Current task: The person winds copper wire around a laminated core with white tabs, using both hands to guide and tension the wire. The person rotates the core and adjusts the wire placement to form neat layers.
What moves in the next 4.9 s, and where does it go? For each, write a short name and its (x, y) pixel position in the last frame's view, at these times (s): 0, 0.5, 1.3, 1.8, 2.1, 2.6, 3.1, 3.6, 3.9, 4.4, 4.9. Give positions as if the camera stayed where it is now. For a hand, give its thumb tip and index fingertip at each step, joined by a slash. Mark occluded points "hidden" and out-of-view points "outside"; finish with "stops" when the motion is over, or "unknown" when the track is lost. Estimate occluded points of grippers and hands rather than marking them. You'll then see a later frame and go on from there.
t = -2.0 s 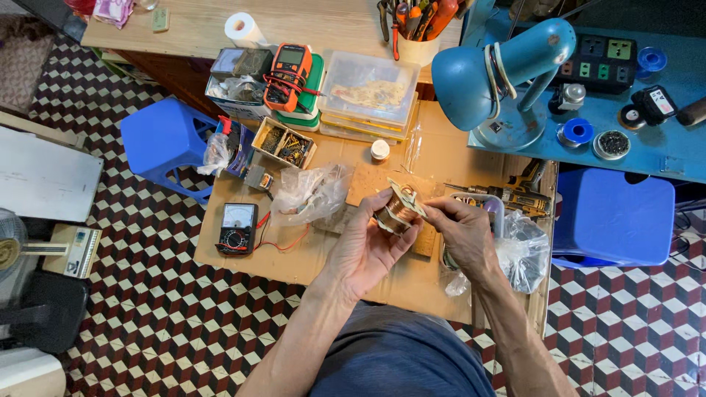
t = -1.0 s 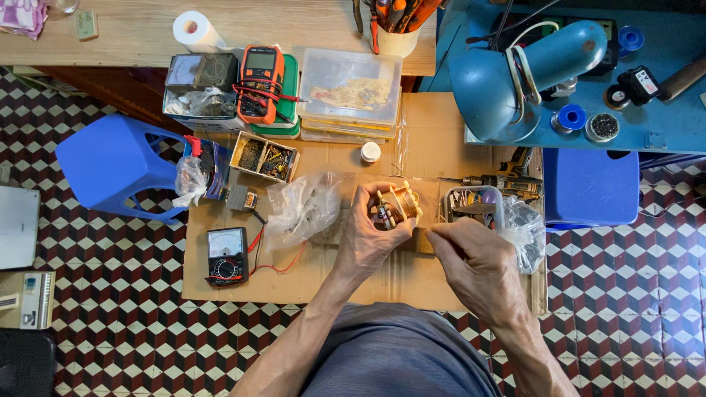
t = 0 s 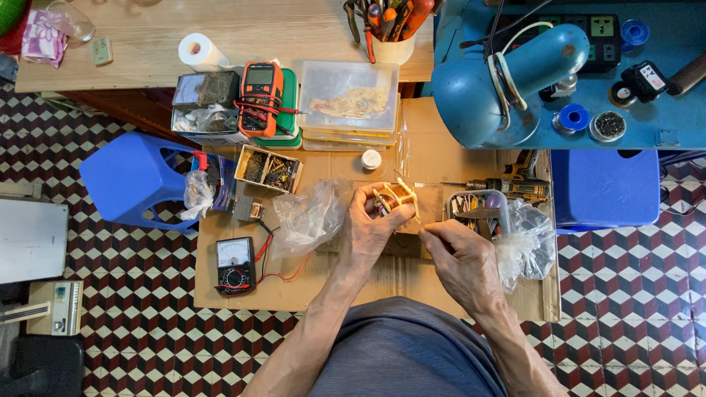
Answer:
copper-wound core with white tabs: (397, 202) (406, 215) (406, 218) (403, 218) (406, 219) (404, 231) (395, 253) (405, 249) (412, 245) (410, 249) (407, 248)
left hand: (409, 207)/(387, 187) (405, 204)/(404, 199) (394, 203)/(405, 203) (383, 203)/(402, 202) (386, 206)/(407, 207) (391, 222)/(404, 221) (387, 249)/(400, 245) (399, 246)/(400, 231) (408, 246)/(404, 228) (396, 246)/(403, 233) (403, 245)/(400, 229)
right hand: (427, 236)/(427, 232) (429, 235)/(427, 229) (430, 228)/(427, 224) (431, 217)/(429, 213) (434, 217)/(431, 210) (430, 225)/(426, 220) (420, 243)/(416, 239) (429, 232)/(424, 228) (434, 231)/(426, 227) (423, 227)/(419, 227) (425, 226)/(418, 227)

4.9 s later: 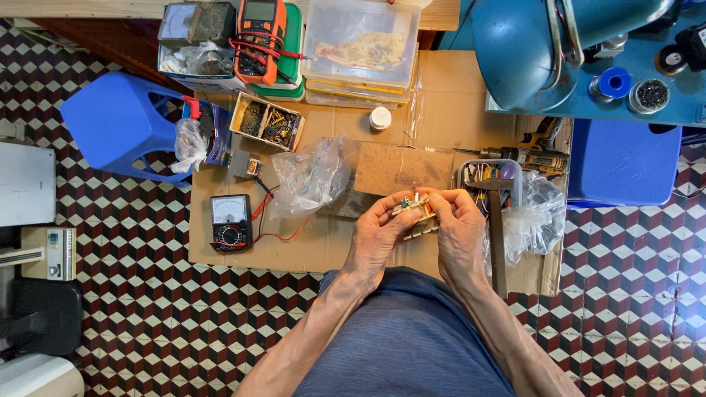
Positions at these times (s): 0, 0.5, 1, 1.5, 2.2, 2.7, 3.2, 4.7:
left hand: (412, 213)/(409, 196) (412, 209)/(396, 196) (410, 214)/(407, 193) (407, 216)/(392, 187) (408, 220)/(401, 187) (405, 215)/(398, 199) (402, 214)/(402, 195) (408, 224)/(408, 199)
right hand: (437, 193)/(429, 194) (440, 193)/(434, 190) (430, 198)/(426, 193) (423, 201)/(420, 196) (431, 196)/(424, 193) (431, 197)/(430, 193) (424, 199)/(424, 197) (434, 209)/(434, 208)

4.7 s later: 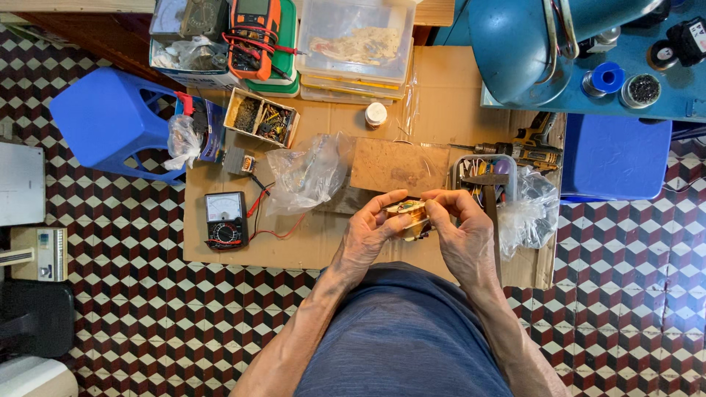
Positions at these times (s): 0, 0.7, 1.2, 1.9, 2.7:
left hand: (405, 218)/(404, 194) (402, 214)/(412, 198) (409, 211)/(410, 192) (400, 204)/(403, 194) (395, 202)/(407, 187)

